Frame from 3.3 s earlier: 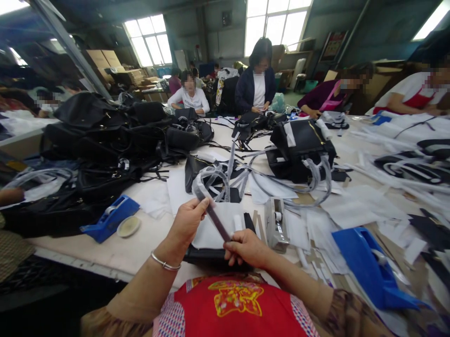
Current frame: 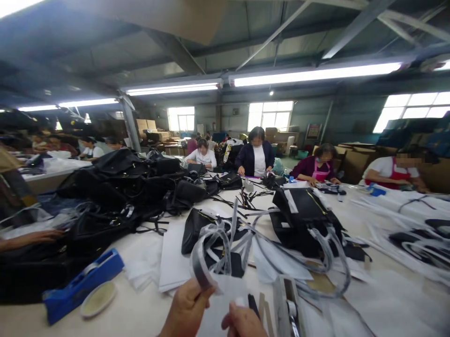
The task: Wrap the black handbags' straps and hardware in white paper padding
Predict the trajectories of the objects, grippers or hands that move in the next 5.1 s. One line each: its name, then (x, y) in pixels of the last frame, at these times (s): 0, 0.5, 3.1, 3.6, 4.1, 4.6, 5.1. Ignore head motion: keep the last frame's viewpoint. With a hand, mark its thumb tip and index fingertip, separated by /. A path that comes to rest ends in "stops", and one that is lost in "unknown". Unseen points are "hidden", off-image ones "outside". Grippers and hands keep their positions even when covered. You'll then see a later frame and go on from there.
dark strap in translucent sleeve: (201, 262) (219, 280) hidden (230, 286) (236, 296) (231, 289) (231, 291)
left hand: (216, 288)/(219, 295) (221, 318)/(220, 320) unknown

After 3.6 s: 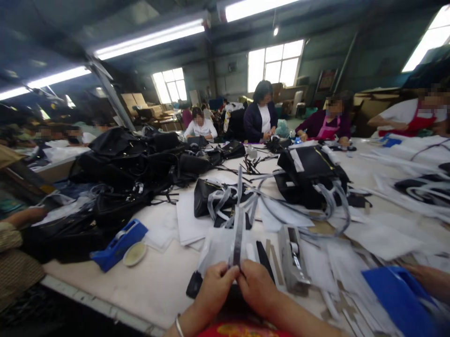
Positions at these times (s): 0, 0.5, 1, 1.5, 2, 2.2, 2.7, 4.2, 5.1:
dark strap in translucent sleeve: (238, 238) (244, 245) (239, 240) (240, 241) (239, 238) (240, 239) (240, 230) (243, 233) (231, 266)
small white paper wrap: hidden hidden (253, 250) hidden hidden hidden hidden (254, 255) (242, 274)
left hand: (237, 267)/(231, 284) (240, 282)/(236, 296) (237, 259)/(231, 268) (240, 267)/(232, 277) (241, 253)/(236, 261) (241, 257)/(236, 265) (241, 230)/(235, 235) (246, 233)/(241, 243) (234, 277)/(232, 286)
right hand: (237, 272)/(237, 278) (243, 266)/(253, 279) (243, 277)/(245, 284) (240, 257)/(250, 264) (244, 248)/(248, 258) (239, 242)/(247, 248) (243, 244)/(248, 247) (254, 268)/(262, 275) (237, 296)/(240, 307)

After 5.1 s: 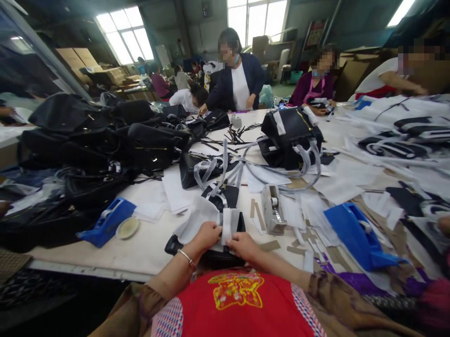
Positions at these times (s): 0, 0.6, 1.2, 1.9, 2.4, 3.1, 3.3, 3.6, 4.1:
small white paper wrap: (229, 225) (226, 222) (227, 218) (227, 216) (227, 215) (222, 217) stops
brown cardboard strip: hidden hidden hidden hidden (250, 226) (233, 227) (235, 226) (235, 226) (232, 224)
left hand: (222, 228)/(221, 235) (220, 230)/(222, 236) (227, 222)/(225, 232) (229, 219)/(224, 230) (228, 220)/(223, 230) (224, 220)/(223, 231) stops
right hand: (226, 241)/(229, 247) (224, 229)/(225, 232) (233, 223)/(227, 222) (272, 239)/(273, 247) (255, 225)/(250, 227) (239, 229)/(232, 232) (240, 227)/(232, 231) (241, 228)/(235, 231) (234, 224)/(232, 230)

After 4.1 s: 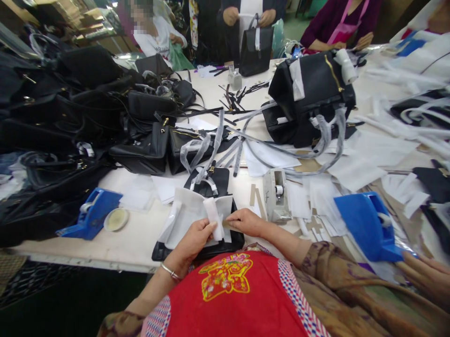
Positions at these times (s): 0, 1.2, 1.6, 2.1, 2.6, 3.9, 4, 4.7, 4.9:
brown cardboard strip: (228, 225) hidden (205, 221) (205, 224) (205, 225) (206, 223) (206, 224) (215, 227) (214, 227)
left hand: (218, 223)/(218, 231) (215, 224)/(216, 231) (215, 229)/(213, 230) (217, 226)/(204, 228) (215, 225)/(206, 233) (216, 227)/(211, 229) stops
right hand: (231, 224)/(228, 231) (219, 227)/(213, 228) (212, 228)/(213, 231) (214, 223)/(215, 228) (211, 222)/(215, 229) (213, 228)/(216, 229) (217, 232)/(218, 230) (228, 234)/(219, 225) (230, 234)/(217, 226)

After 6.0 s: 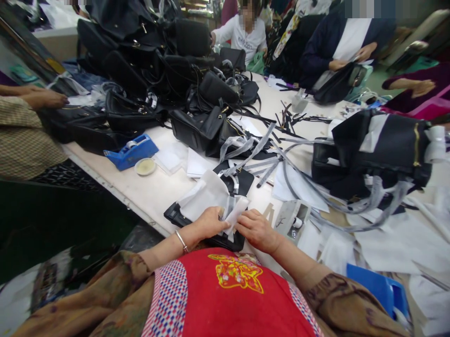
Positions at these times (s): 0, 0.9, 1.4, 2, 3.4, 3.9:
small white paper wrap: (236, 213) (228, 217) (227, 220) (226, 220) (235, 211) (236, 210)
right hand: (238, 229)/(234, 230) (230, 223)/(228, 219) (233, 226)/(227, 222) (228, 222)/(231, 221) (226, 218)/(225, 221) (227, 218)/(230, 222)

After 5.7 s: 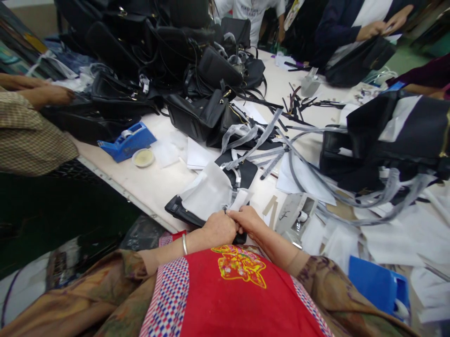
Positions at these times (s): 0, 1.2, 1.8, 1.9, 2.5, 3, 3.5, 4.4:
small white paper wrap: (239, 201) (247, 205) (248, 205) (249, 205) (249, 207) (249, 208) stops
left hand: (231, 229)/(230, 232) (244, 215)/(238, 218) (245, 215)/(243, 221) (241, 215)/(240, 221) (242, 216)/(240, 222) (242, 218)/(240, 222) (240, 220)/(239, 224) (241, 222)/(239, 225)
right hand: (228, 212)/(232, 221) (240, 209)/(239, 215) (241, 210)/(242, 209) (245, 216)/(244, 210) (304, 239)/(298, 240) (299, 256)/(293, 258) (253, 235)/(251, 240) (240, 219)/(238, 223)

